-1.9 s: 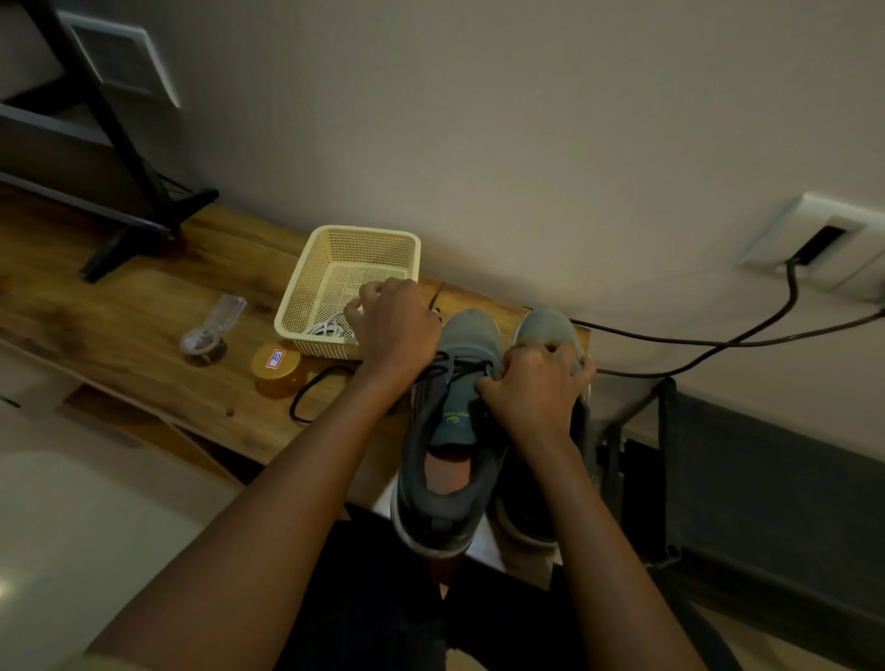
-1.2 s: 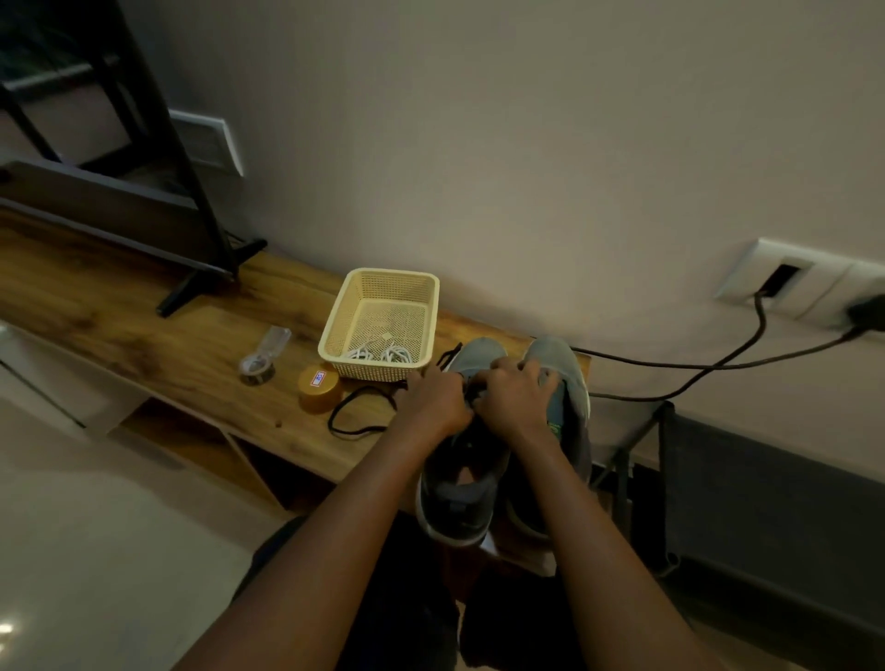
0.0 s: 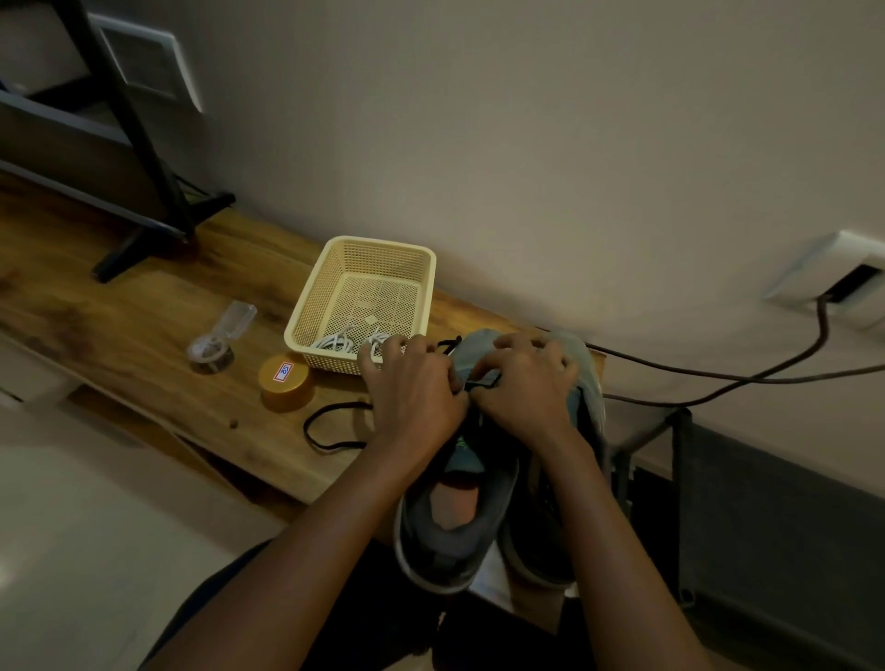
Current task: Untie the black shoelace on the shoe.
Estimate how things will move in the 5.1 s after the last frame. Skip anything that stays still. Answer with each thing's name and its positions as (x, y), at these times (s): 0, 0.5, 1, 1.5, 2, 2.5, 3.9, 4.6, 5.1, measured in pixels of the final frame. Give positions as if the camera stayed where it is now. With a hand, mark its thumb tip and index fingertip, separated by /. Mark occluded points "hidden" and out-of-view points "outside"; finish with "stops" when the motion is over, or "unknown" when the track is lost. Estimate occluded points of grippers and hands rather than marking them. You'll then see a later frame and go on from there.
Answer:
black shoelace: (470, 383) (487, 375) (468, 380) (485, 377) (471, 380) (467, 381) (477, 385) (492, 379) (474, 384)
left hand: (467, 380)/(456, 376) (460, 379)/(444, 380) (463, 376)/(446, 381) (454, 375)/(435, 357) (454, 375)/(436, 356) (456, 375)/(435, 346) (457, 380)/(449, 386) stops
right hand: (477, 380)/(471, 370) (527, 351)/(526, 351) (475, 383)/(469, 379) (517, 359)/(511, 354) (488, 367)/(485, 368) (465, 388)/(461, 380) (497, 365)/(489, 348) (535, 359)/(525, 357) (489, 374)/(485, 378)

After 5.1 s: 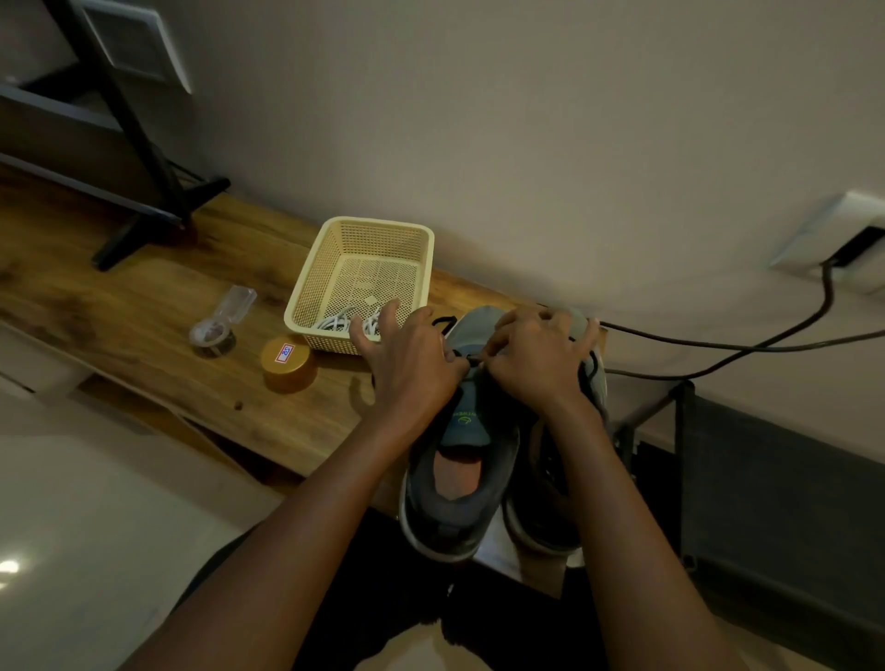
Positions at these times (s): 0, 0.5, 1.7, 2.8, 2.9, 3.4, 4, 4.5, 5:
black shoelace: (474, 360) (503, 362) (464, 363) (497, 342) (488, 343) (496, 340) (483, 338) (497, 347) (496, 344)
left hand: (456, 354)/(449, 363) (462, 354)/(453, 364) (472, 367)/(442, 365) (489, 337)/(484, 340) (474, 323)/(469, 326) (490, 349)/(487, 344) (471, 330)/(472, 311) (489, 339)/(487, 339) (486, 356)/(489, 342)
right hand: (490, 349)/(486, 353) (557, 346)/(561, 356) (481, 353)/(481, 355) (499, 359)/(522, 352) (496, 363)/(518, 360) (490, 349)/(514, 359) (500, 362)/(522, 357) (502, 357)/(522, 358) (495, 354)/(512, 357)

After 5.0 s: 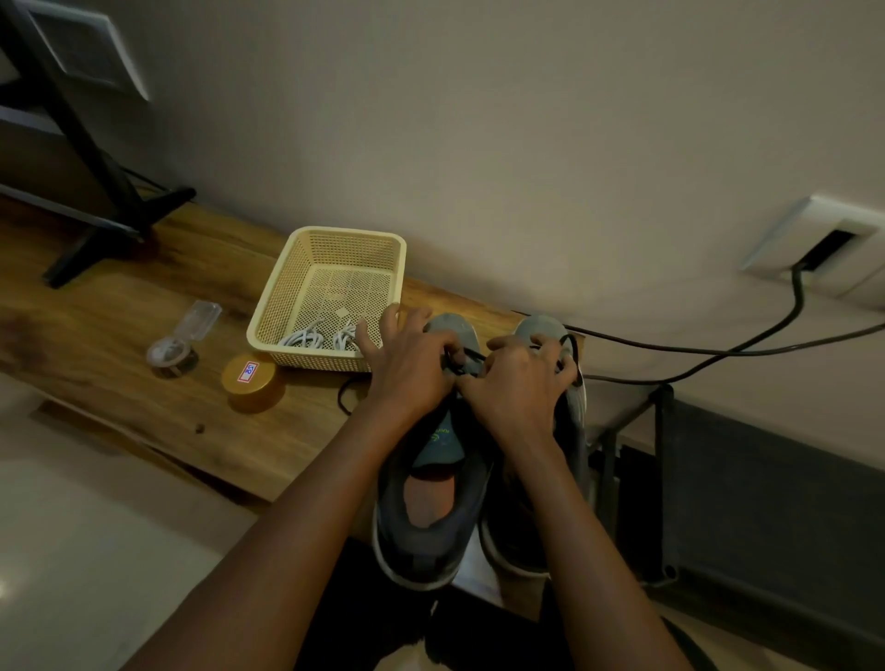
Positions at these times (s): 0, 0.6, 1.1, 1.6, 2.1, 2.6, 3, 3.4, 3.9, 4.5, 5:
black shoelace: (469, 357) (446, 347) (467, 355) (463, 358) (448, 348) (464, 356) (449, 350) (453, 365) (448, 358) (456, 372) (453, 361)
left hand: (459, 369)/(462, 355) (419, 328)/(416, 319) (459, 361)/(459, 361) (463, 367)/(463, 348) (418, 317)/(420, 320) (465, 368)/(461, 357) (428, 323)/(429, 329) (464, 370)/(459, 357) (428, 332)/(425, 327) (458, 362)/(454, 371) (429, 334)/(422, 341)
right hand: (467, 368)/(485, 369) (476, 374)/(495, 367) (469, 364)/(493, 363) (473, 369)/(492, 363) (479, 369)/(496, 364) (469, 364)/(490, 367) (480, 367)/(495, 372) (474, 367)/(490, 368) (476, 367)/(485, 365) (476, 361)/(492, 372) (490, 368)/(497, 371)

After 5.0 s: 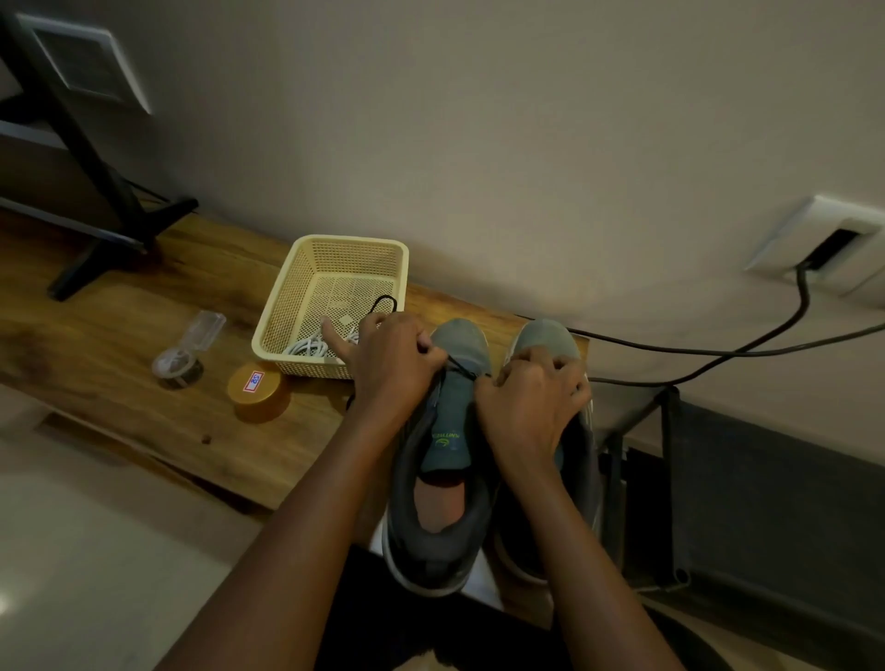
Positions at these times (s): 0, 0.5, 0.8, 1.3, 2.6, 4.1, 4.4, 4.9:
black shoelace: (458, 367) (465, 376) (465, 372) (462, 370) (428, 361) (450, 344) (448, 353) (449, 355)
left hand: (433, 340)/(427, 347) (465, 371)/(461, 382) (443, 344)/(440, 340) (474, 374)/(465, 362) (412, 302)/(416, 309) (441, 351)/(431, 356) (446, 368)/(423, 358) (451, 375)/(424, 366)
right hand: (495, 373)/(502, 376) (488, 373)/(495, 375) (489, 372)/(498, 376) (489, 375)/(496, 377) (492, 379)/(502, 389) (468, 349)/(463, 345) (468, 369)/(464, 358) (471, 370)/(470, 365)

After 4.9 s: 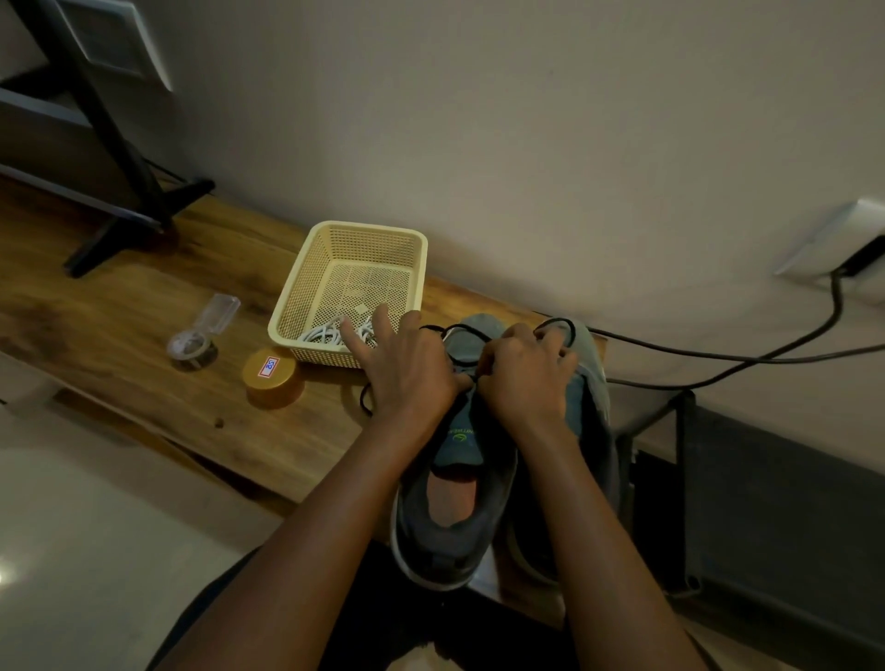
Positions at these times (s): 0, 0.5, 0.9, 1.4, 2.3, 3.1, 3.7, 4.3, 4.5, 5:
black shoelace: (467, 349) (479, 348) (471, 349) (472, 348) (486, 345) (490, 348) (474, 350) stops
left hand: (469, 369)/(441, 359) (459, 367)/(441, 362) stops
right hand: (490, 366)/(488, 360) (518, 344)/(514, 330) (496, 360)/(494, 354) (499, 349)/(488, 336) (524, 344)/(515, 324) (538, 338)/(528, 316) (503, 350)/(509, 341) (498, 361)/(496, 352) (505, 346)/(510, 339) (497, 359)/(493, 351)

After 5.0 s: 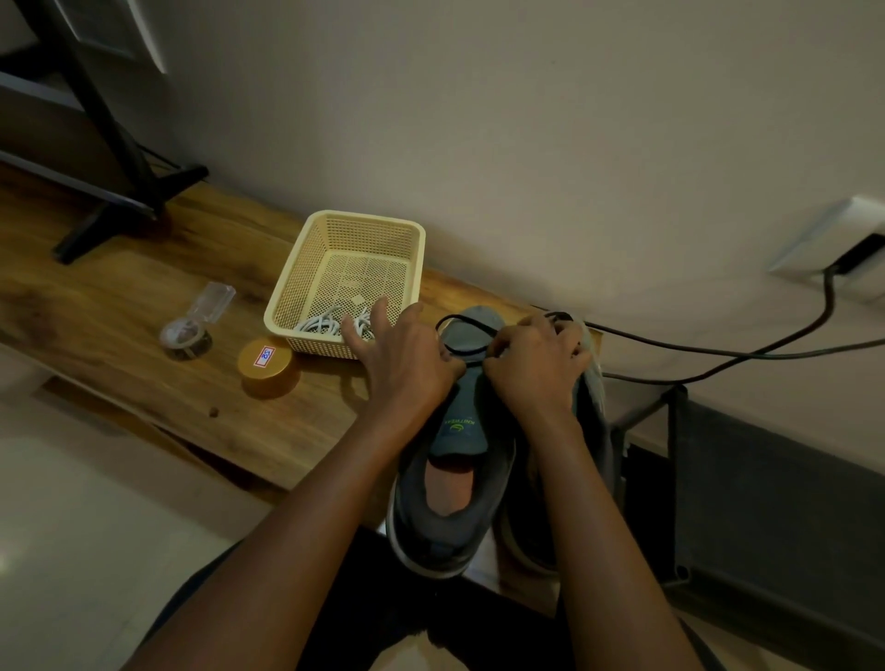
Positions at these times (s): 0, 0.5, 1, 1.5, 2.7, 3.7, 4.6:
black shoelace: (472, 342) (490, 340) (484, 342) (476, 343) (472, 342) (494, 338) (533, 348)
left hand: (453, 355)/(442, 361) (451, 358)/(441, 361) (452, 359)/(445, 365) (451, 358)/(441, 361) (453, 357)/(443, 363) (451, 356)/(443, 359) (490, 327)/(490, 330)
right hand: (494, 351)/(490, 343) (542, 332)/(534, 316) (520, 329)/(514, 328) (504, 348)/(502, 346) (504, 342)/(500, 335) (544, 331)/(530, 316) (574, 343)/(560, 339)

